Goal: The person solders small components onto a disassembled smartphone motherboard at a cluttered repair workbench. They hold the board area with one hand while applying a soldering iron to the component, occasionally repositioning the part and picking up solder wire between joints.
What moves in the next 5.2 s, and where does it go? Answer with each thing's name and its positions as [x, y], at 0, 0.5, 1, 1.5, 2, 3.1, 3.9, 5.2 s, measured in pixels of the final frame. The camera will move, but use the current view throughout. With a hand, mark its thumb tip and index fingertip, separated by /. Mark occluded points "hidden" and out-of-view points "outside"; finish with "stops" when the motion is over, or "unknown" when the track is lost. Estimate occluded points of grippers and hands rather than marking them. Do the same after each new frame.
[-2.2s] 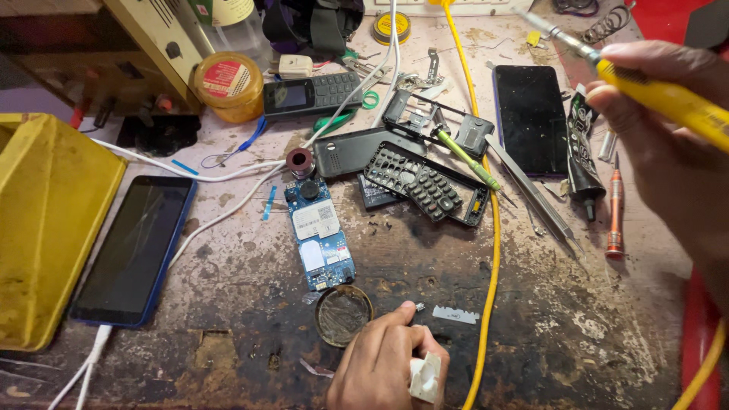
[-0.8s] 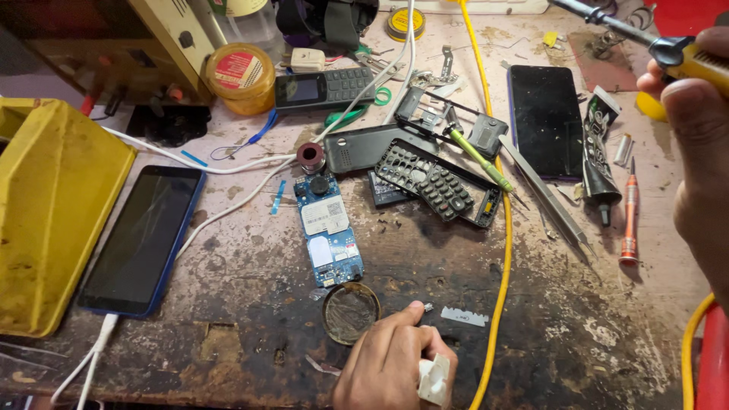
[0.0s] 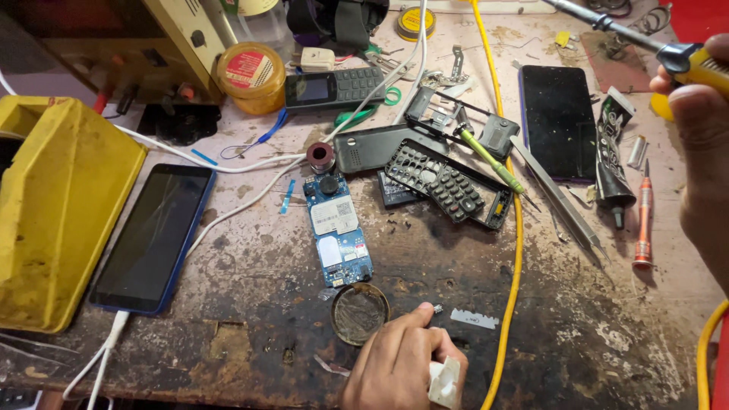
yellow-handled soldering iron: [683, 61] [683, 68] [697, 67] [700, 71] [701, 69] [546, 262] [656, 283] [671, 345]
tool with white plastic end: [444, 382] [445, 381] [443, 379] [442, 378] [444, 378] [434, 379] [445, 384] [464, 389]
left hand: [440, 340]/[431, 352] [439, 341]/[430, 351] [439, 336]/[430, 348] [439, 336]/[430, 348] [441, 338]/[430, 351] [428, 337]/[423, 346] [435, 331]/[430, 342] [458, 349]/[450, 352]
right hand: [680, 111]/[687, 86] [692, 109]/[665, 113] [706, 104]/[674, 120] [704, 113]/[674, 117] [710, 117]/[684, 112] [585, 274]/[573, 224] [629, 280]/[658, 267] [652, 347]/[684, 315]

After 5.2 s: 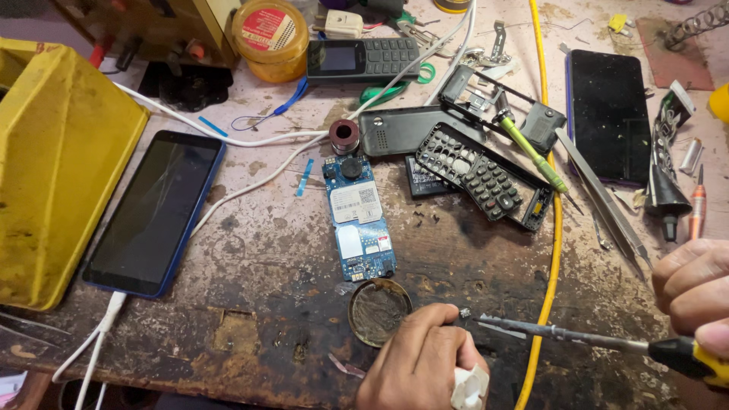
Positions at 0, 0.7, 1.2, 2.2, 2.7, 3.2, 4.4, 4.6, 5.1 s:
yellow-handled soldering iron: [686, 358] [671, 370] [641, 362] [623, 303] [652, 287] [650, 305] [653, 304] [654, 307] [650, 313]
tool with white plastic end: [469, 387] [459, 390] [457, 386] [454, 383] [453, 379] [456, 381] stops
left hand: [465, 345]/[458, 348] [456, 349]/[452, 344] [457, 346]/[450, 344] [457, 350]/[445, 349] [458, 336]/[445, 336] [462, 339]/[448, 340] [463, 342]/[450, 343] stops
right hand: [663, 357]/[706, 329] [685, 386]/[692, 347] [684, 388]/[661, 343] [648, 294]/[644, 273] [689, 276]/[667, 263] [701, 291]/[671, 268] [700, 298]/[671, 273] [705, 299]/[675, 274] [702, 301]/[670, 278]

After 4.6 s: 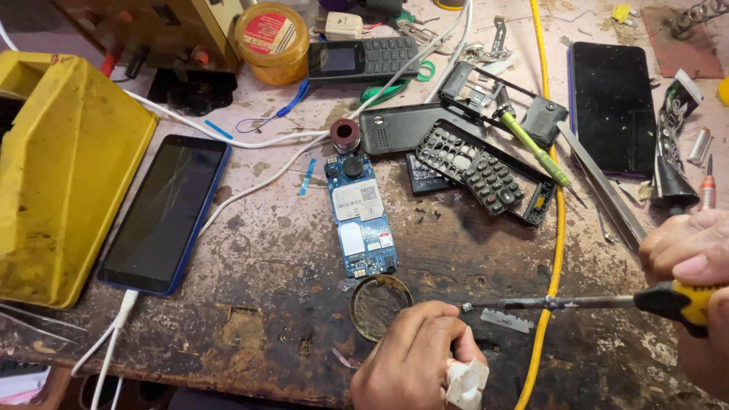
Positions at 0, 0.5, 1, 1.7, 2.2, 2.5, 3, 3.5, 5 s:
right hand: [720, 293]/[689, 268] [717, 295]/[683, 271] [707, 308]/[677, 279] [718, 301]/[690, 274] [706, 309]/[677, 279] [710, 301]/[683, 272] [717, 300]/[687, 275] outside/[699, 269] [727, 297]/[696, 270]

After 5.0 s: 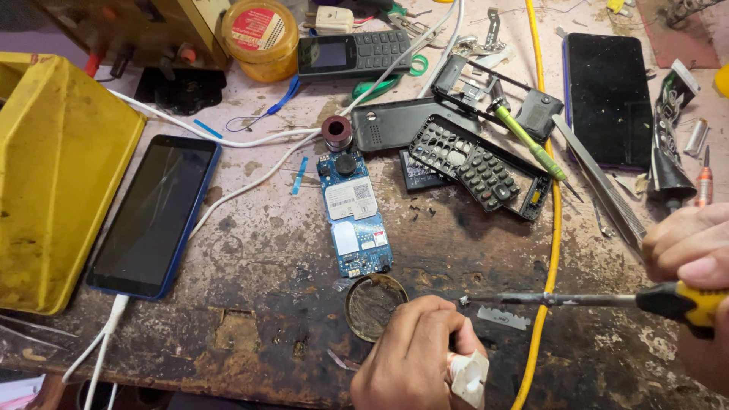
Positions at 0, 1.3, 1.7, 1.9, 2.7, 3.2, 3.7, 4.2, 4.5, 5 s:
yellow-handled soldering iron: [670, 302] [648, 308] [646, 306] [645, 307] [648, 311] [646, 315] [654, 305] [659, 296] [651, 294] [642, 307]
tiny silver metal connector: [464, 301] [464, 301] [463, 302] [463, 303] [462, 305] [462, 316] [454, 305] stops
tool with white plastic end: [468, 377] [463, 380] [469, 386] [478, 391] [465, 391] [462, 396] [461, 396] [448, 383] [451, 389] [466, 397]
left hand: [467, 328]/[458, 331] [455, 326]/[452, 337] [466, 344]/[456, 346] [467, 352]/[455, 354] [459, 362]/[450, 362] [460, 357]/[453, 356] [455, 359]/[450, 353] [445, 330]/[442, 324] [446, 336]/[443, 335] [455, 363]/[450, 355]
right hand: [724, 289]/[693, 263] [698, 305]/[668, 277] [682, 299]/[671, 279] [663, 302]/[662, 285] [673, 303]/[672, 287] [674, 296]/[667, 277] [690, 295]/[677, 279] [670, 286]/[685, 269] [673, 281]/[677, 257] [675, 299]/[668, 281]

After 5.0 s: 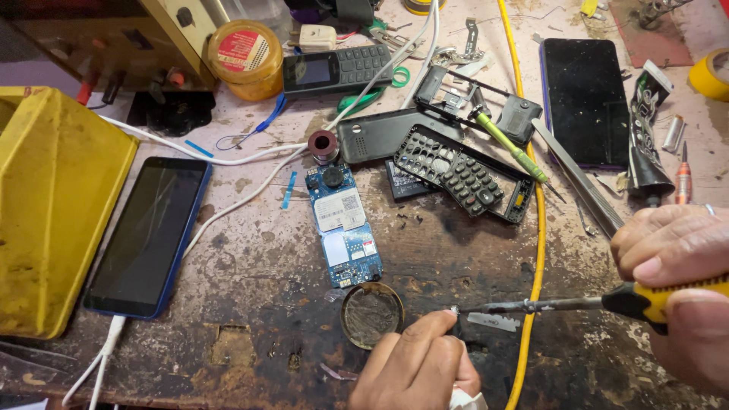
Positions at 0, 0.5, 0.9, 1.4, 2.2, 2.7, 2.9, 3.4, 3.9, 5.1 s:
yellow-handled soldering iron: [636, 302] [657, 298] [638, 301] [627, 271] [627, 278] [627, 273] [626, 270] [624, 274] [630, 281] [630, 277]
right hand: [667, 292]/[659, 275] [685, 277]/[666, 258] [664, 292]/[660, 270] [678, 249]/[656, 260] [676, 259]/[659, 262] [662, 236]/[639, 234] [664, 240]/[644, 237] [671, 259]/[655, 258] [679, 262]/[659, 264] [679, 259]/[660, 258]

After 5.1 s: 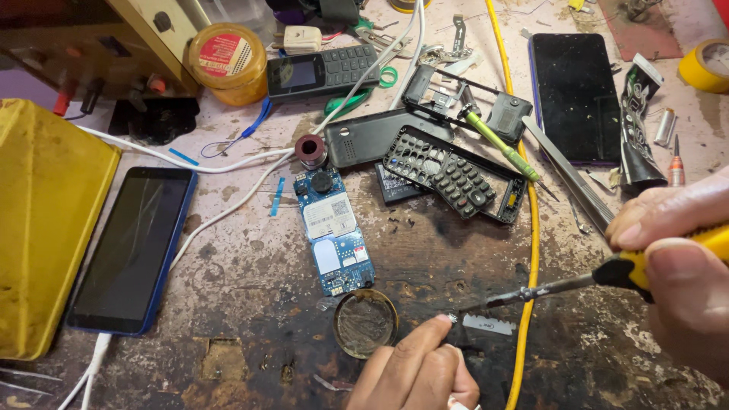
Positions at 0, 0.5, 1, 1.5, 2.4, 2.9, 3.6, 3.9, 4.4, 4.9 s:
yellow-handled soldering iron: [625, 272] [626, 280] [626, 255] [640, 261] [487, 252] [592, 226] [618, 263] [528, 306] [515, 311] [525, 242]
tool with white plastic end: [460, 405] [456, 404] [457, 403] [458, 402] [456, 398] [450, 398] outside outside outside outside
left hand: [447, 366]/[446, 366] [445, 360]/[443, 351] [459, 367]/[457, 370] [451, 358]/[445, 358] [446, 361]/[439, 354] [461, 366]/[448, 353] [445, 366]/[433, 359] [453, 365]/[438, 363] [442, 362]/[428, 371] [439, 357]/[428, 367]
right hand: [674, 253]/[654, 252] [681, 254]/[653, 240] [680, 227]/[658, 229] [634, 236]/[654, 222] [505, 335]/[460, 301] [617, 276]/[574, 262] [648, 273]/[622, 247] [517, 392]/[514, 374] [530, 398]/[532, 366] [522, 325]/[509, 275]

